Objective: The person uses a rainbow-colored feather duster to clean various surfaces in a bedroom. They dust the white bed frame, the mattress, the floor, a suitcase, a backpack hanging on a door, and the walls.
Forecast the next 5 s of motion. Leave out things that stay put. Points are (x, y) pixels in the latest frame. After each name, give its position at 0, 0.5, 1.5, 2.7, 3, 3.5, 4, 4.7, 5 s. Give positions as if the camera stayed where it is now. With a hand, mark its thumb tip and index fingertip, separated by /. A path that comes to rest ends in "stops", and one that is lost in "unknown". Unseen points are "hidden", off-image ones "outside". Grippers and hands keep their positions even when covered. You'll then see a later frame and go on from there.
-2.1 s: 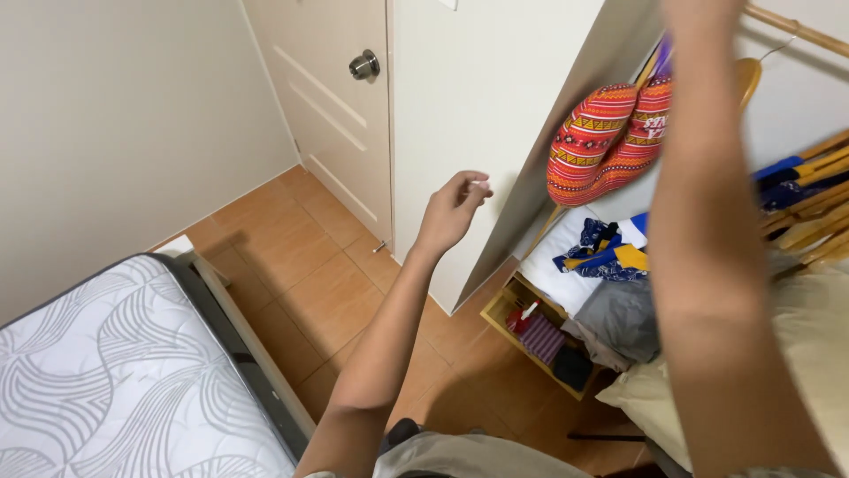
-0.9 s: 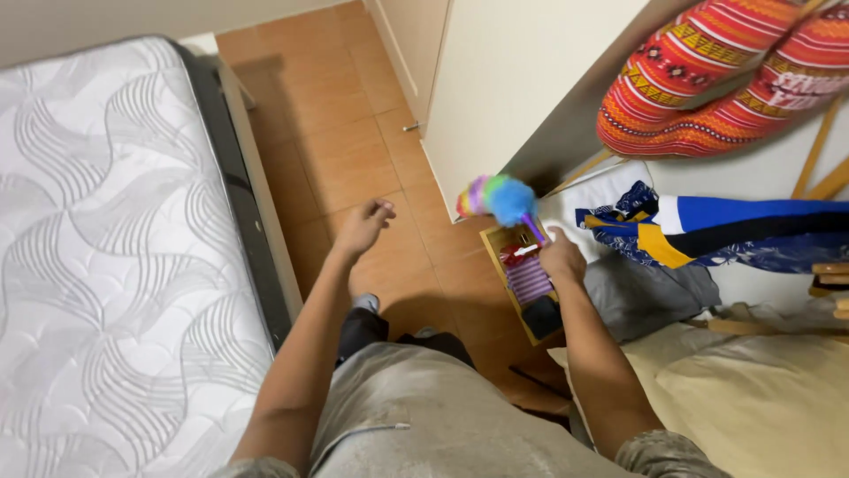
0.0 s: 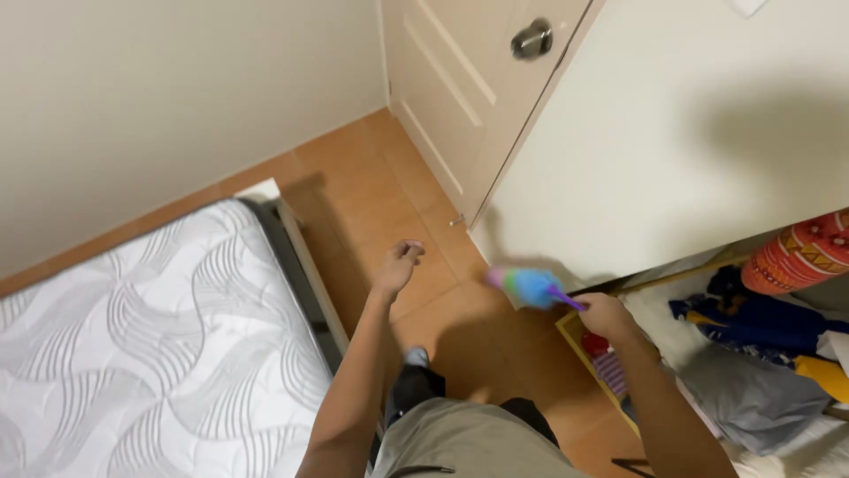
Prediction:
rainbow feather duster with purple handle: (531, 287) outside outside outside outside outside outside outside outside
left hand: (421, 245)/(425, 246) outside/(515, 2) outside outside outside outside outside outside outside
right hand: (581, 310)/(574, 299) (537, 155)/(550, 118) outside outside outside outside outside outside outside

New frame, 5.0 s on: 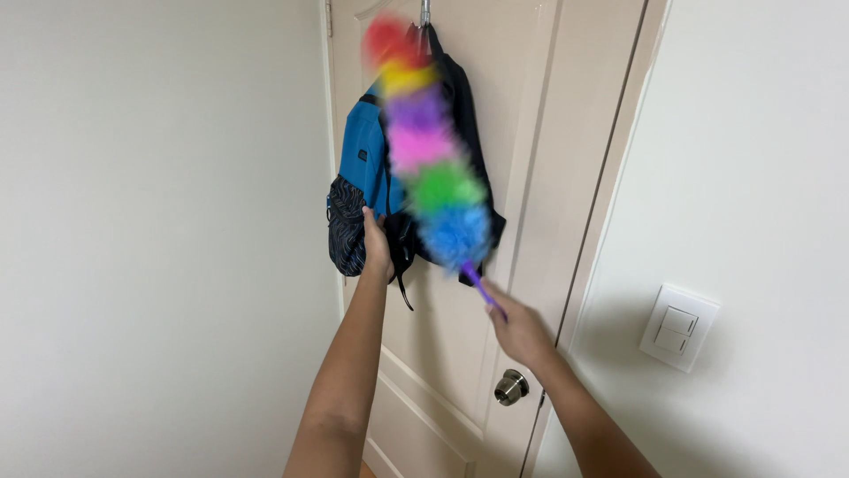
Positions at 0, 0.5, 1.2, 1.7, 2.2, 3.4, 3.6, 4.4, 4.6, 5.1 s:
rainbow feather duster with purple handle: (439, 183) (402, 229) (426, 340) (472, 355) (479, 408) (433, 422) (451, 364) (400, 414) outside (268, 397)
left hand: (364, 208)/(373, 208) (356, 235)/(360, 232) (388, 316)/(403, 313) (447, 426)/(437, 419) (442, 472)/(442, 462) outside outside (335, 445)/(344, 447) (303, 445)/(312, 448) (265, 398)/(270, 400)
right hand: (489, 304)/(486, 276) (485, 325)/(477, 301) (498, 459)/(493, 428) (533, 466)/(530, 438) outside outside/(494, 477) (491, 468)/(492, 451) (452, 477)/outside outside outside

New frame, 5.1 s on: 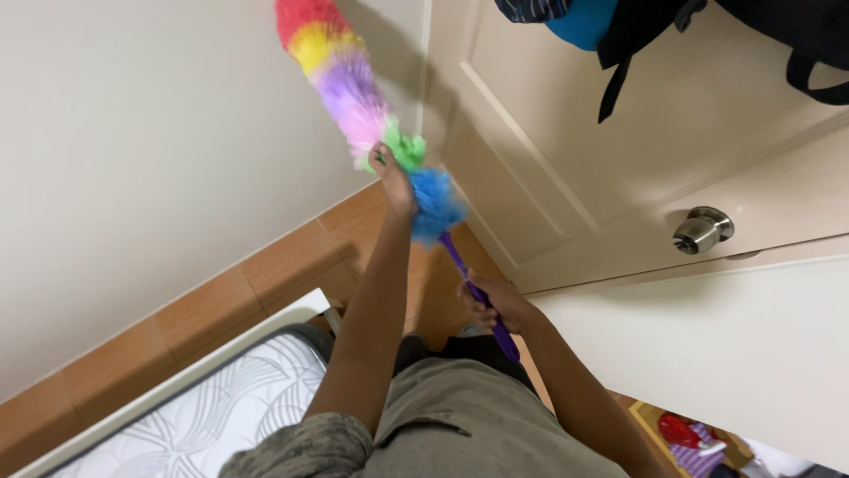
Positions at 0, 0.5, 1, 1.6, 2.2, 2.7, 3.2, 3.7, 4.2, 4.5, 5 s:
rainbow feather duster with purple handle: (393, 153) (431, 134) (498, 52) (482, 138) (499, 146) (495, 172) (467, 150) outside (535, 56) (559, 51) outside
left hand: (383, 146)/(384, 142) (430, 134)/(401, 121) (410, 98)/(402, 85) (399, 168)/(393, 158) (386, 212)/(378, 206) (385, 191)/(382, 189) (373, 180)/(378, 189) (398, 178)/(400, 189) (387, 227)/(393, 231) (403, 225)/(409, 229) (394, 112)/(405, 104)
right hand: (473, 273)/(465, 298) (491, 253)/(487, 247) (521, 172)/(530, 153) (530, 208)/(535, 209) (553, 185)/(557, 184) (552, 212)/(556, 215) (520, 197)/(529, 203) (478, 162)/(460, 173) (529, 242)/(513, 249) (531, 239)/(514, 247) (468, 121)/(451, 134)

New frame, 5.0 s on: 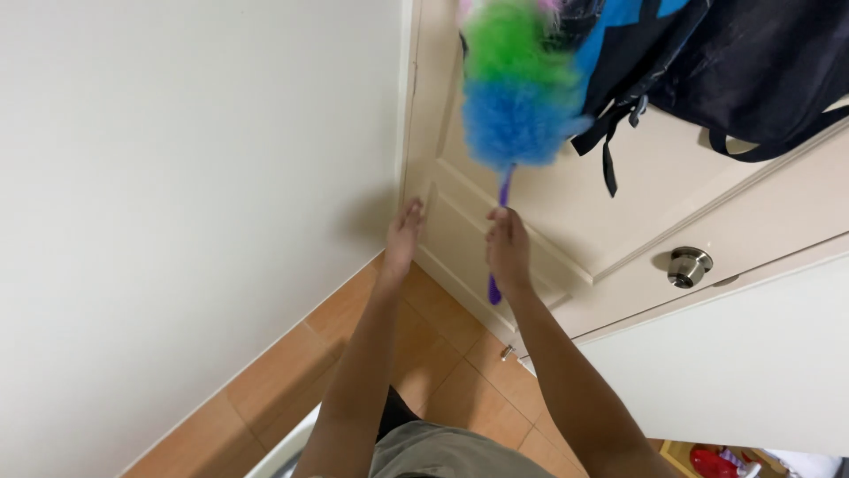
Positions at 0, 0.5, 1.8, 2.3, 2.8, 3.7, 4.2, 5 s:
rainbow feather duster with purple handle: (517, 56) outside (484, 170) (481, 175) (469, 221) (526, 297) (360, 239) outside
left hand: (416, 209)/(421, 201) (436, 58)/(438, 32) (421, 147)/(424, 140) (452, 246)/(447, 241) (481, 306)/(472, 305) (462, 305)/(453, 306) (360, 240)/(367, 233) (154, 12)/outside
right hand: (503, 208)/(488, 219) (465, 57)/(455, 62) (527, 241)/(535, 249) (531, 247)/(542, 255) (536, 267)/(543, 275) (549, 306)/(552, 311) (477, 291)/(491, 307) (314, 12)/(311, 37)

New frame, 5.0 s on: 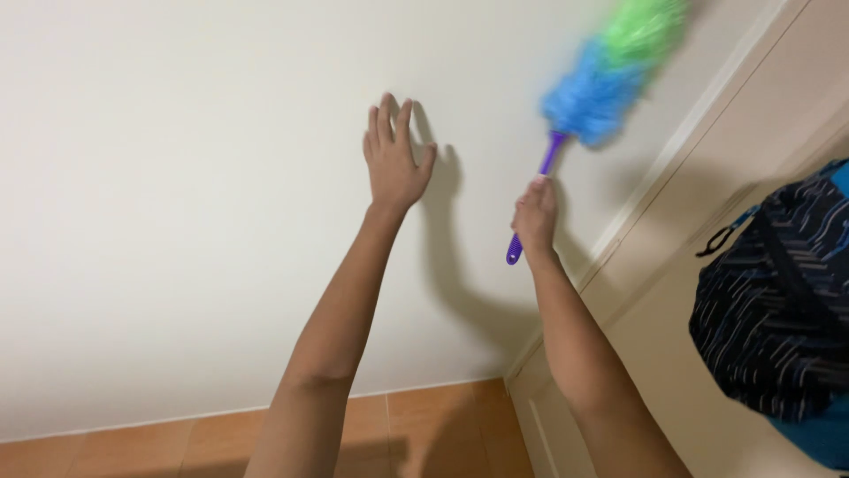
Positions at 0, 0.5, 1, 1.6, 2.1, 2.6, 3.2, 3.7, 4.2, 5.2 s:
rainbow feather duster with purple handle: (634, 40) outside outside outside outside (106, 26) outside outside outside outside
left hand: (436, 148)/(408, 104) (416, 114)/(388, 75) (400, 103)/(385, 70) (330, 146)/(312, 118) (300, 145)/(281, 119) (204, 95)/(192, 79) (27, 25)/outside outside (33, 140)/(23, 144) outside
right hand: (544, 182)/(530, 196) (519, 125)/(509, 139) (483, 91)/(470, 115) (434, 119)/(429, 141) (396, 121)/(393, 140) (269, 165)/(275, 183) (250, 184)/(250, 205) (243, 181)/(245, 201) (209, 210)/(208, 217) (45, 215)/(33, 220)

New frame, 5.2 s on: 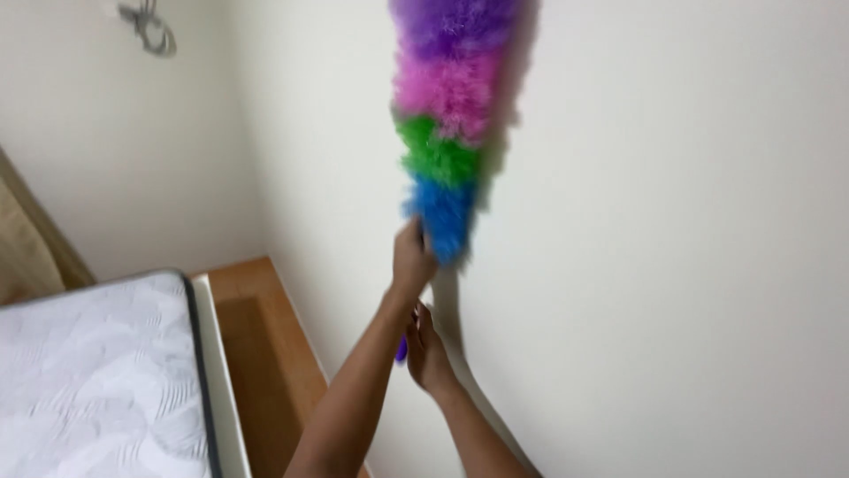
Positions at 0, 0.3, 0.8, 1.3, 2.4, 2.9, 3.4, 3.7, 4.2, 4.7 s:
rainbow feather duster with purple handle: (440, 153) (345, 158) (319, 186) (340, 87) (290, 52) (258, 126) (239, 31) (221, 7) (221, 43) (217, 37)
left hand: (427, 222)/(426, 204) (366, 211)/(360, 196) (352, 221)/(348, 212) (356, 164)/(347, 144) (300, 101)/(301, 94) (273, 137)/(277, 140) (253, 73)/(253, 66) (249, 51)/(246, 45) (247, 68)/(246, 63) (248, 70)/(245, 61)
right hand: (418, 309)/(410, 299) (397, 326)/(404, 315) (359, 294)/(362, 306) (353, 230)/(363, 208) (287, 168)/(301, 160) (272, 179)/(274, 183) (261, 127)/(267, 105) (235, 81)/(235, 60) (248, 105)/(252, 92) (245, 104)/(248, 86)

